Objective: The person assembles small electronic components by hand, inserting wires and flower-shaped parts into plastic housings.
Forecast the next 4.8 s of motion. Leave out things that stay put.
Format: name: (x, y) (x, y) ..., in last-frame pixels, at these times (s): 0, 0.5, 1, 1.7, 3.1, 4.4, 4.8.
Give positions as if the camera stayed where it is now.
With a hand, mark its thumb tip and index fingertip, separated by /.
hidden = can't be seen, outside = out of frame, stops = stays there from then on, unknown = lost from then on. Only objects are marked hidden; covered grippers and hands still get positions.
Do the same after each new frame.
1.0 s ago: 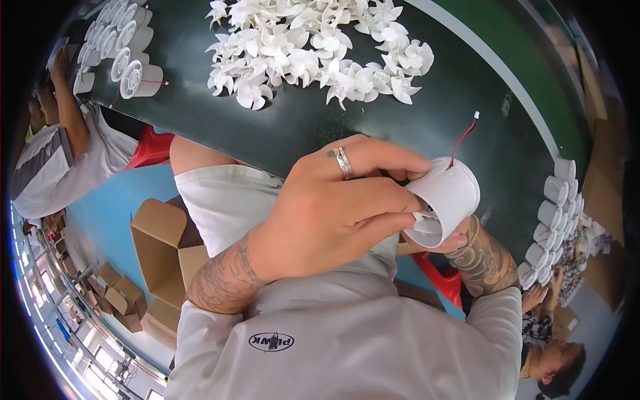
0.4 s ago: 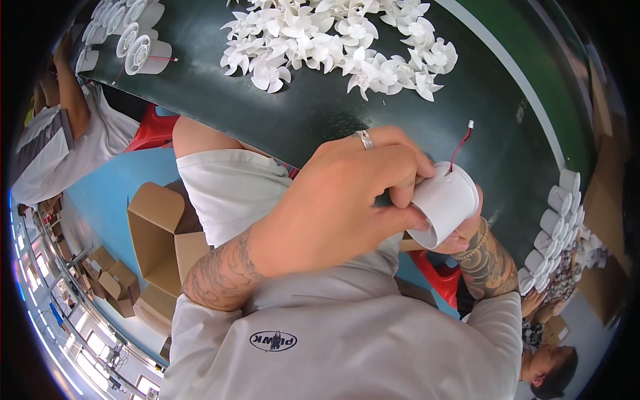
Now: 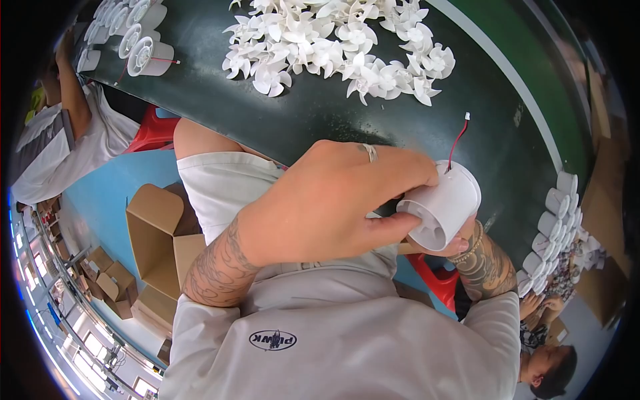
white cylindrical housing with red wire: (441, 205) (428, 202) (415, 217) (170, 53) stops
white cylindrical housing with red wire: hidden hidden hidden (559, 194) (528, 183) (388, 273) (389, 288)
white flower-shaped fan blade: (421, 222) hidden hidden hidden (158, 50) stops
white flower-shaped fan blade: hidden hidden hidden hidden (415, 140) (370, 284) (376, 297)
left hand: (400, 216)/(414, 185) (399, 219)/(425, 169) (398, 247)/(429, 179) (161, 94)/(143, 80) (411, 146)/(417, 138) (366, 280)/(354, 262) (360, 296)/(389, 263)
right hand: (465, 187)/(425, 195) (441, 185)/(397, 190) (439, 194)/(398, 174) (553, 211)/(566, 205) (532, 185)/(524, 168) (377, 294)/(392, 250) (400, 321)/(388, 281)

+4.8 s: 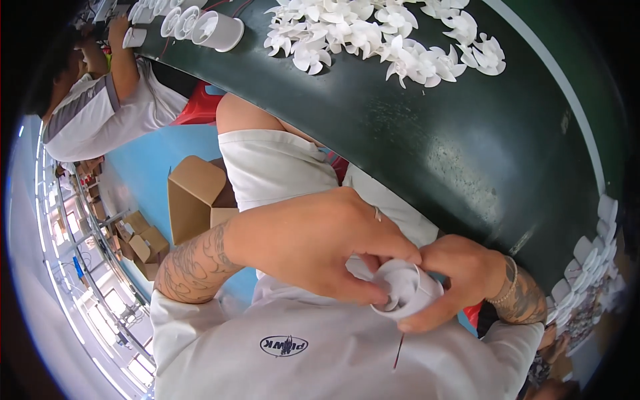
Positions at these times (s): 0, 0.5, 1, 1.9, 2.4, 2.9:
white cylindrical housing with red wire: (407, 290) (409, 289) (406, 315) (176, 55) (183, 35) (183, 35)
white cylindrical housing with red wire: hidden hidden hidden (551, 288) (537, 257) (535, 266)
left hand: (376, 293)/(413, 263) (393, 286)/(419, 264) (389, 288)/(409, 278) (197, 57)/(186, 56) (400, 102)/(419, 65) (438, 97)/(454, 70)
right hand: (413, 329)/(410, 284) (424, 306)/(405, 315) (433, 305)/(415, 317) (550, 286)/(569, 289) (537, 272)/(552, 266) (547, 271)/(550, 244)

